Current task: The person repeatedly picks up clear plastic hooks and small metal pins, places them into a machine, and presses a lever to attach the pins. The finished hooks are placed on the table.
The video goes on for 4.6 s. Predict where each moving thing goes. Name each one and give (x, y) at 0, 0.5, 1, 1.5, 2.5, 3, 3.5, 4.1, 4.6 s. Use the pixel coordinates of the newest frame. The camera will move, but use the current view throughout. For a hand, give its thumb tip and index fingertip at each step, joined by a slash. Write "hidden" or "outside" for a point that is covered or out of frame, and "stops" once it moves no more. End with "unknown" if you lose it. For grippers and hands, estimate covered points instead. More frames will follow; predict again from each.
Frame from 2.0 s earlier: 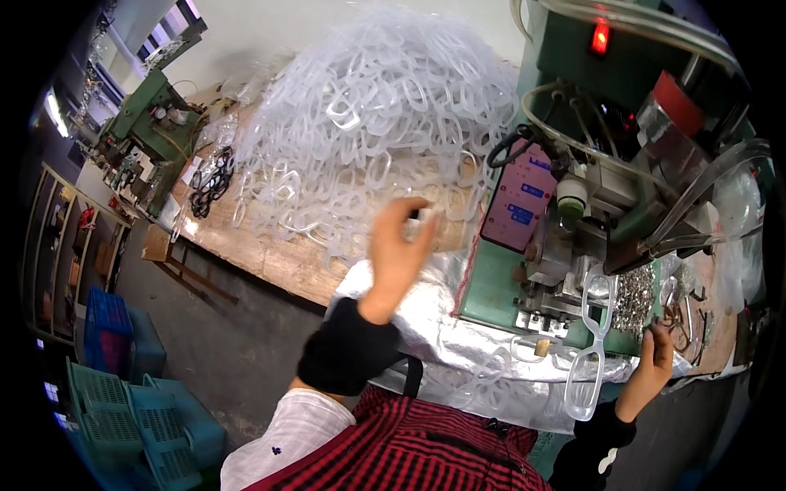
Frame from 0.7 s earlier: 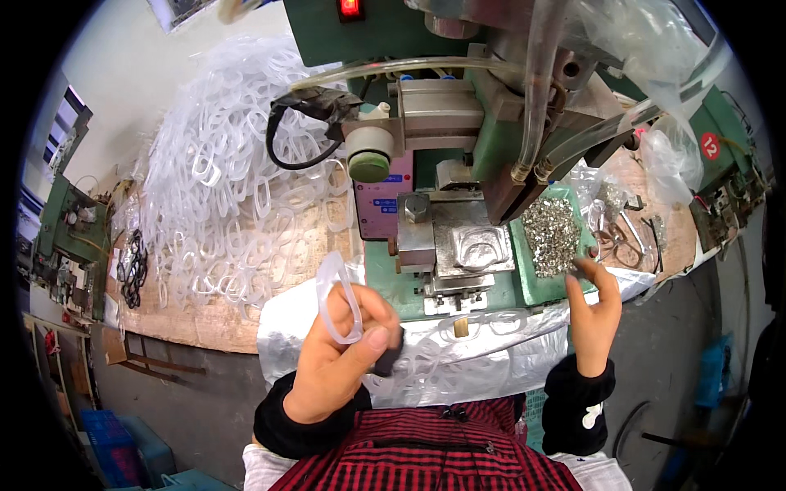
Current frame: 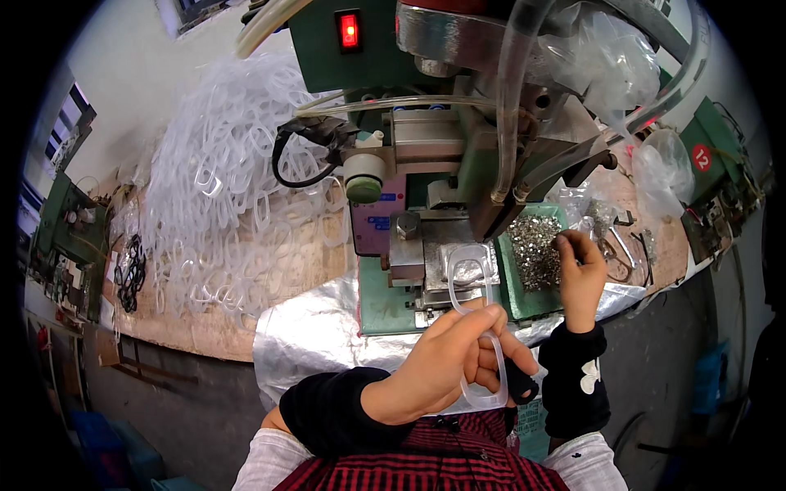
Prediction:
clear plastic eyeglass frame: hidden hidden hidden hidden hidden (305, 218) (288, 251) (471, 332) (453, 341)
left hand: (490, 301)/(502, 331) (494, 300)/(513, 332) (495, 300)/(515, 333) (496, 299)/(514, 329) (312, 244)/(310, 234) (301, 229)/(299, 226) (305, 279)/(286, 220) (457, 345)/(490, 335) (353, 259)/(314, 215)
right hand: (561, 241)/(563, 236) (568, 248)/(568, 239) (566, 248)/(566, 239) (587, 242)/(585, 234) (534, 243)/(536, 232) (526, 265)/(532, 253) (481, 254)/(501, 210) (535, 259)/(543, 246) (540, 255)/(547, 250)

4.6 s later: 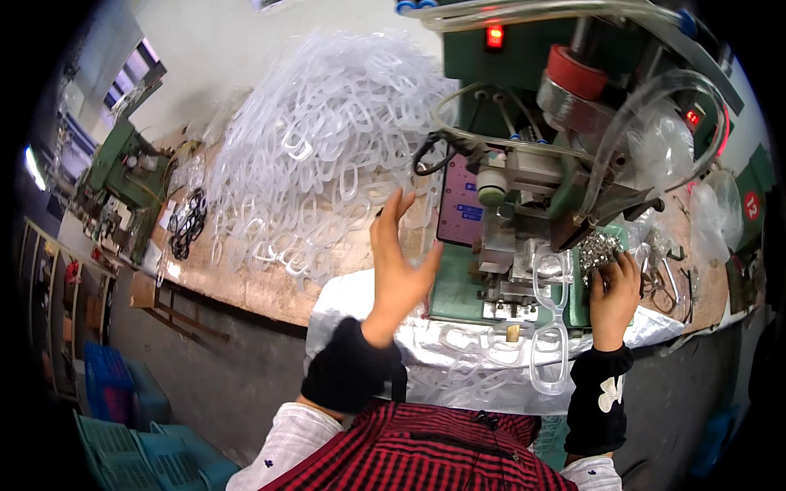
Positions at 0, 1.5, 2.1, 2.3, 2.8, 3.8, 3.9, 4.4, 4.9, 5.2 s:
smartphone with lit screen: (464, 199) hidden (552, 465) (558, 462) (572, 461) (425, 221) (446, 211) (469, 210) stops
clear plastic eyeglass frame: hidden hidden hidden hidden hidden hidden hidden (279, 250) (372, 221) (476, 179)
left hand: (437, 245)/(409, 196) (449, 469)/(484, 459) (456, 467)/(489, 451) (466, 468)/(498, 454) (473, 464)/(490, 459) (423, 277)/(417, 240) (443, 263)/(437, 228) (320, 257)/(305, 242) (361, 199)/(370, 212) (472, 158)/(469, 168)
right hand: (602, 274)/(608, 271) (640, 289)/(641, 278) (633, 253)/(633, 248) (622, 236)/(623, 231) (588, 239)/(589, 233) (609, 269)/(614, 262) (609, 271)/(613, 263) (618, 301)/(621, 295) (560, 261)/(585, 233) (555, 256)/(583, 224)

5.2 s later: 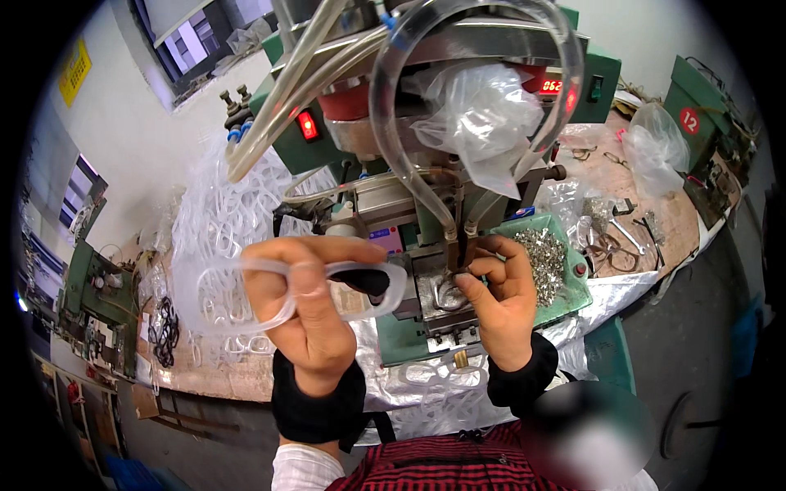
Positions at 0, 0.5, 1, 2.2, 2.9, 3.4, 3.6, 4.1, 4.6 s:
clear plastic eyeglass frame: (292, 291) (459, 370) (469, 346) (454, 337) (454, 337) hidden hidden hidden hidden
clear plastic eyeglass frame: hidden hidden hidden hidden (287, 272) (316, 280) (325, 275) (476, 349) (472, 344)
left hand: (284, 278)/(311, 266) (462, 344)/(469, 365) (484, 320)/(493, 335) (311, 260)/(310, 254) (295, 276)/(296, 276) (336, 300)/(333, 273) (348, 287)/(337, 268) (466, 362)/(489, 344) (406, 339)/(380, 312)
right hand: (461, 283)/(482, 243) (522, 284)/(527, 258) (531, 274)/(534, 267) (559, 297)/(558, 288) (470, 276)/(487, 232) (466, 281)/(487, 238) (472, 291)/(485, 238) (563, 262)/(569, 236) (544, 280)/(550, 273)

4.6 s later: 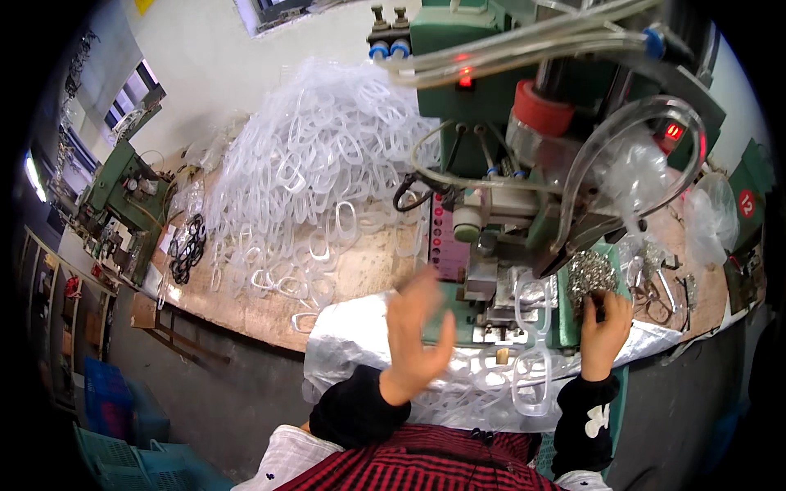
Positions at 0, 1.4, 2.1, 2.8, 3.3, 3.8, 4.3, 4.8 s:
clear plastic eyeglass frame: hidden (320, 254) (530, 348) (533, 345) (533, 345) (533, 345) hidden hidden
clear plastic eyeglass frame: hidden hidden hidden hidden (345, 227) (355, 230) (510, 349) (535, 349)
left hand: (456, 319)/(445, 285) (321, 257)/(312, 259) (515, 357)/(541, 351) (438, 279)/(430, 256) (341, 233)/(341, 225) (355, 226)/(362, 230) (511, 364)/(534, 346) (529, 363)/(551, 349)
right hand: (593, 302)/(600, 296) (548, 273)/(573, 235) (589, 292)/(596, 283) (601, 285)/(604, 277) (612, 328)/(614, 321) (549, 274)/(573, 239) (556, 302)/(568, 263) (593, 288)/(600, 285)

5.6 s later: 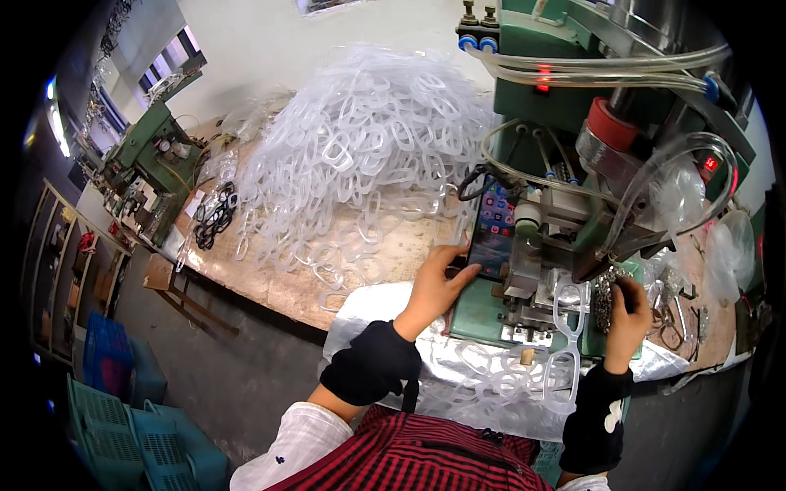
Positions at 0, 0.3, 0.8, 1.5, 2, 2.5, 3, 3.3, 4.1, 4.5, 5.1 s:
clear plastic eyeglass frame: hidden (358, 244) (370, 216) (559, 351) (566, 344) (566, 344) (566, 344) (566, 344) hidden hidden hidden
clear plastic eyeglass frame: hidden hidden hidden hidden hidden hidden (351, 220) (349, 211) (563, 343) stops
left hand: (465, 266)/(458, 249) (361, 258)/(366, 249) (372, 211)/(375, 217) (553, 360)/(574, 354) (475, 285)/(453, 239) (475, 263)/(469, 240) (348, 207)/(344, 216) (352, 208)/(353, 218) (548, 356)/(571, 349) (482, 294)/(484, 265) (464, 184)/(457, 174)
right hand: (619, 292)/(623, 283) (624, 329)/(628, 322) (581, 282)/(605, 254) (610, 308)/(618, 303) (643, 318)/(642, 313) (620, 291)/(623, 281) (603, 293)/(616, 276) (587, 279)/(615, 251) (615, 312)/(621, 305) (644, 313)/(642, 306) (627, 315)/(631, 307)

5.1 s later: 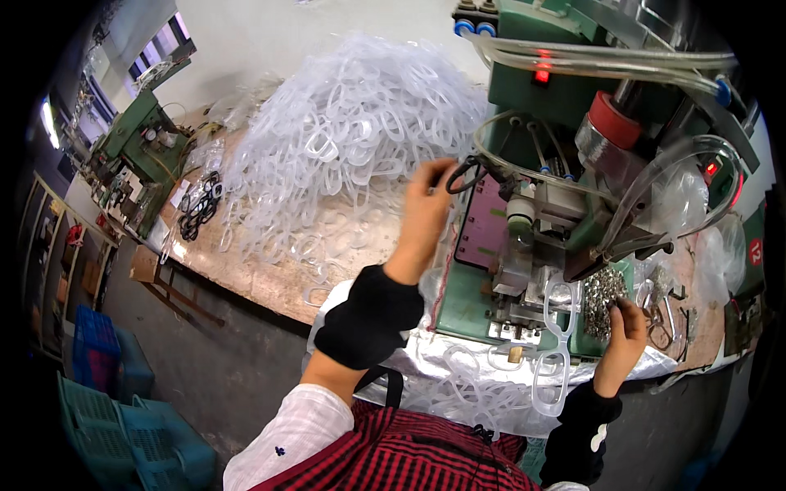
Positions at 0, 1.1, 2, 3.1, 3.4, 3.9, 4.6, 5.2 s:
clear plastic eyeglass frame: hidden (376, 270) (543, 353) (553, 346) (553, 346) hidden hidden hidden
clear plastic eyeglass frame: hidden hidden hidden (408, 188) (395, 229) (410, 186) (538, 346) (547, 344)
left hand: (453, 176)/(446, 165) (357, 193)/(378, 217) (570, 310)/(560, 350) (433, 199)/(420, 175) (399, 210)/(417, 223) (522, 178)/(517, 183) (567, 330)/(566, 346) (472, 242)/(446, 214)
right hand: (618, 313)/(621, 306) (577, 305)/(601, 264) (615, 301)/(620, 300) (621, 340)/(626, 335) (591, 293)/(603, 273) (580, 280)/(602, 248) (606, 303)/(615, 300) (617, 301)/(618, 296)

